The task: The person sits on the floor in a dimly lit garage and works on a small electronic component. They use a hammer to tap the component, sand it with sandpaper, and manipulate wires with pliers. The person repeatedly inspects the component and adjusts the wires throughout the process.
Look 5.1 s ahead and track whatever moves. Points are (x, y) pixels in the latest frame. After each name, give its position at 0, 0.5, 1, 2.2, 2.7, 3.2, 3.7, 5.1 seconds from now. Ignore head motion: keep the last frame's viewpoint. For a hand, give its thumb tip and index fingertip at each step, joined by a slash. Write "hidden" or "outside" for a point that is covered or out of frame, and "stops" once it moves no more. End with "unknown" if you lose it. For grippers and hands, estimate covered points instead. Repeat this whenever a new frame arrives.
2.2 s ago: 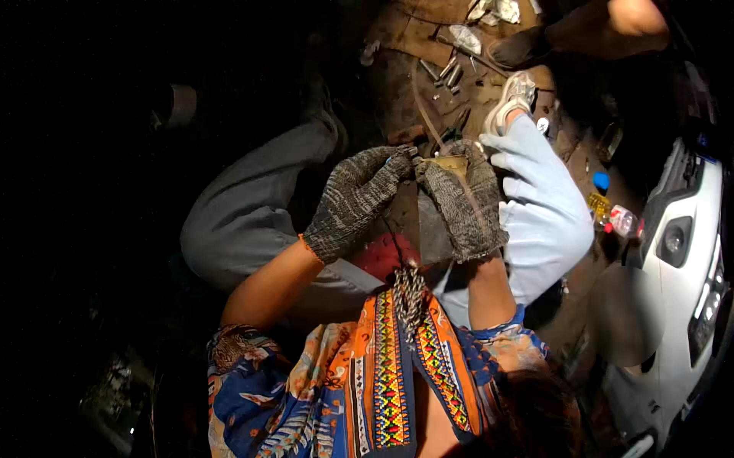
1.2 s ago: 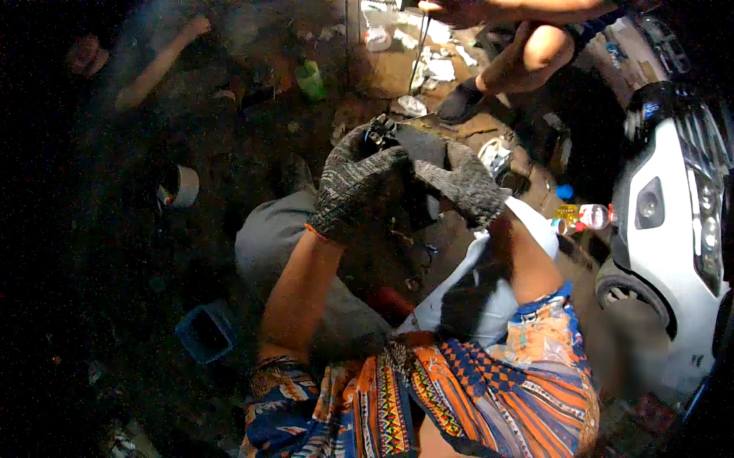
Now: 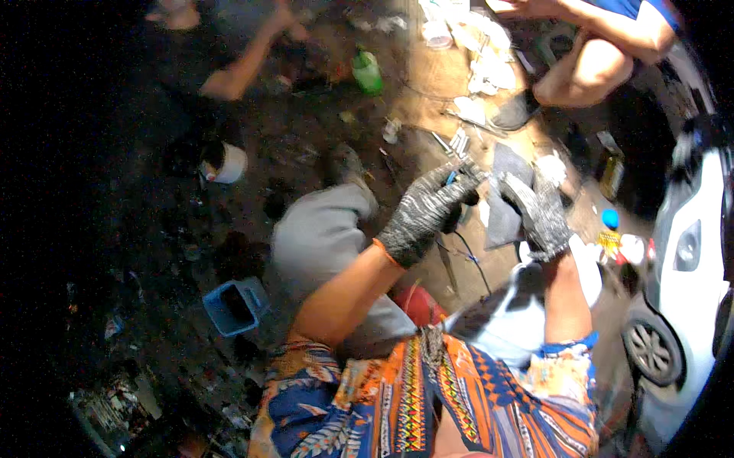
grey sandpaper sheet with yellow backing: (505, 195) (479, 156) (512, 190) (495, 215) (492, 230) stops
small black electrical component with prongs and wires: (468, 174) (402, 80) (474, 181) (461, 205) (461, 222) (457, 224) (455, 223) (459, 229)
left hand: (464, 182)/(470, 178) (412, 87)/(417, 83) (472, 203)/(479, 195) (460, 215)/(465, 214) (455, 235)/(457, 221) stops
right hand: (500, 184)/(503, 175) (482, 145)/(482, 147) (508, 176)/(504, 168) (485, 207)/(490, 195) (480, 217)/(488, 196) (480, 220)/(484, 202) (480, 229)/(471, 204) (477, 229)/(473, 211)

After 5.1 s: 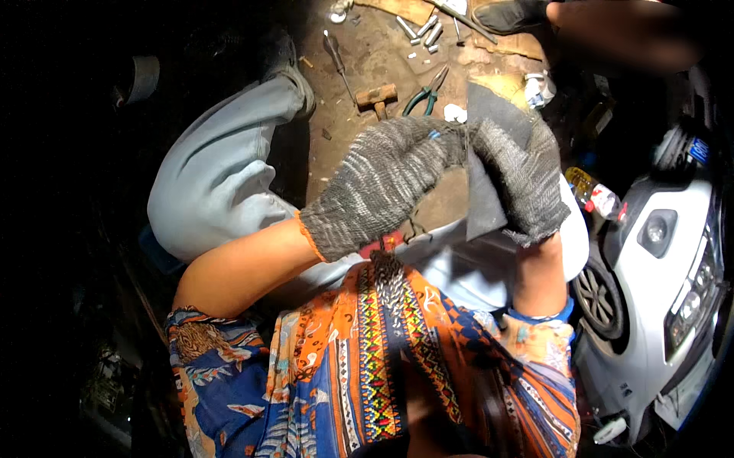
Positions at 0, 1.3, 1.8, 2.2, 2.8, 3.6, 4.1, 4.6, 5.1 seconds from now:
grey sandpaper sheet with yellow backing: (491, 151) (507, 192) hidden hidden hidden hidden hidden hidden hidden
small black electrical component with prongs and wires: (455, 142) (466, 180) (464, 189) (452, 192) (458, 186) (451, 185) (449, 178) (450, 172) (451, 182)
left hand: (450, 153)/(452, 136) (438, 182)/(444, 165) (442, 195)/(447, 174) (434, 208)/(436, 183) (442, 194)/(448, 180) (440, 196)/(444, 174) (429, 184)/(433, 166) stops
right hand: (476, 146)/(475, 120) (508, 174)/(486, 154) unknown

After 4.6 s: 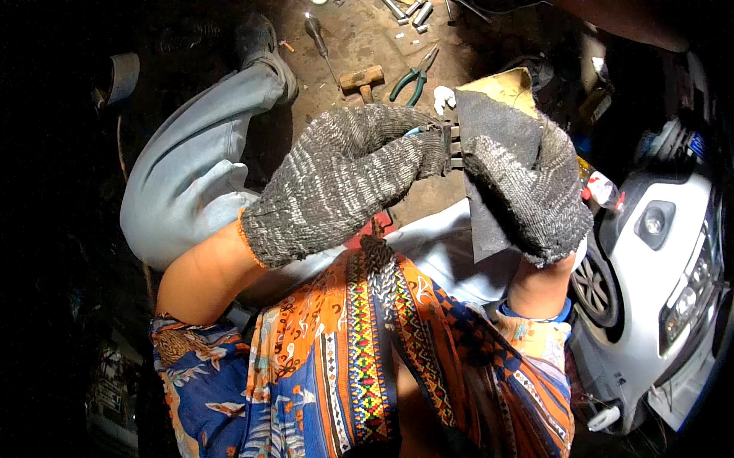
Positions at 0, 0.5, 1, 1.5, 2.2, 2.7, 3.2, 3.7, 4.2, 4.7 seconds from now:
grey sandpaper sheet with yellow backing: hidden hidden hidden hidden (519, 160) (528, 162) (481, 118) (398, 98) (403, 107) (403, 107)
small black electrical component with prongs and wires: (445, 148) (446, 160) (446, 166) (456, 154) (459, 163) (459, 174) outside outside outside outside
left hand: (431, 161)/(436, 148) (426, 164)/(430, 146) (427, 170)/(431, 154) (410, 154)/(424, 139) (421, 174)/(429, 145) (422, 175)/(431, 150) (280, 10)/outside outside outside outside/(474, 7)

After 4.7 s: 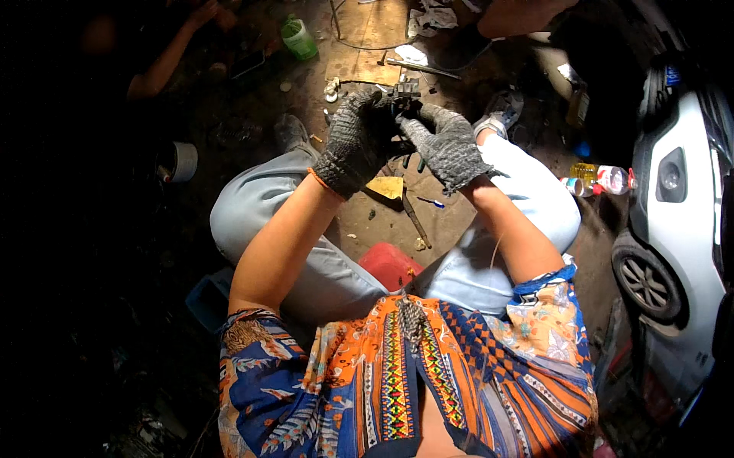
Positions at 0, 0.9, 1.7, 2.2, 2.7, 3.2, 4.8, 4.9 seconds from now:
grey sandpaper sheet with yellow backing: (385, 189) (385, 189) (385, 189) (385, 189) (385, 189) (370, 202) (422, 213) (422, 213)
small black electrical component with prongs and wires: (403, 93) (400, 150) (388, 163) (332, 140) (334, 148) (337, 160) stops
left hand: (379, 90)/(411, 96) (408, 165)/(405, 110) (383, 180)/(381, 156) (336, 152)/(325, 139) (349, 130)/(340, 116) (362, 122)/(356, 114) (405, 211)/(396, 180) (404, 213)/(395, 179)
right hand: (407, 124)/(411, 115) (415, 165)/(408, 144) (402, 170)/(395, 167) (400, 181)/(411, 185) (376, 215)/(381, 201) (369, 215)/(378, 201) (425, 206)/(458, 178) (423, 208)/(457, 180)

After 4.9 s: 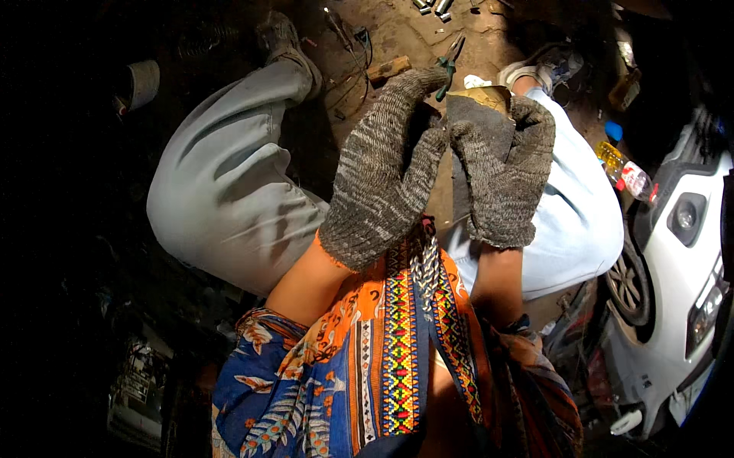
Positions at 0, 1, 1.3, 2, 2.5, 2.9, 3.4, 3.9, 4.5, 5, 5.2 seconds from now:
grey sandpaper sheet with yellow backing: (476, 135) (490, 147) (491, 150) (497, 144) (497, 143) (520, 177) (500, 180) (485, 173) (447, 126) (430, 100) (427, 88)
small metal contact piece: hidden hidden hidden hidden hidden (467, 185) (464, 191) (464, 168) hidden hidden hidden
left hand: (439, 128)/(435, 81) (451, 161)/(430, 63) (447, 174)/(420, 69) (458, 176)/(425, 64) (447, 168)/(412, 69) (457, 173)/(423, 71) (464, 178)/(429, 72) (462, 180)/(434, 86) (404, 94)/(402, 87) (431, 107)/(418, 91) (429, 99)/(416, 83)
right hand: (460, 127)/(509, 105) (460, 140)/(511, 102) (460, 146)/(511, 104) (459, 143)/(515, 97) (452, 150)/(504, 113) (471, 168)/(515, 130) (477, 171)/(518, 132) (479, 155)/(512, 117) (465, 102)/(470, 107) (461, 96)/(444, 92) (471, 86)/(471, 98)

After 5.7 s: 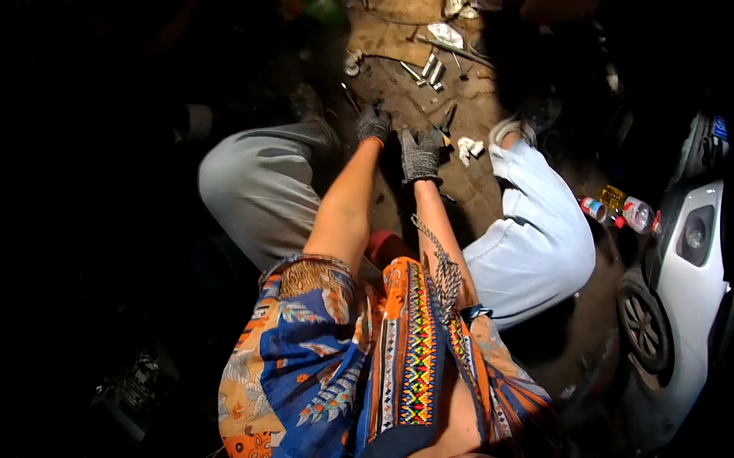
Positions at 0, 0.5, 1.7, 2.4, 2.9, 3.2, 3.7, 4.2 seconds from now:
small black electrical component with prongs and wires: (374, 106) (336, 111) (136, 205) (132, 231) (154, 224) (154, 215) (145, 216) (145, 214)
left hand: (391, 113)/(381, 112) (351, 87)/(358, 76) (364, 188)/(383, 154) (382, 170)/(394, 164) (373, 191)/(374, 161) (373, 190)/(367, 158) (377, 182)/(371, 163) (377, 164)/(385, 156)
right hand: (403, 129)/(416, 129) (374, 89)/(370, 71) (406, 181)/(425, 136) (405, 192)/(425, 146) (391, 204)/(402, 137) (381, 200)/(393, 120) (411, 159)/(414, 137) (412, 156)/(414, 154)

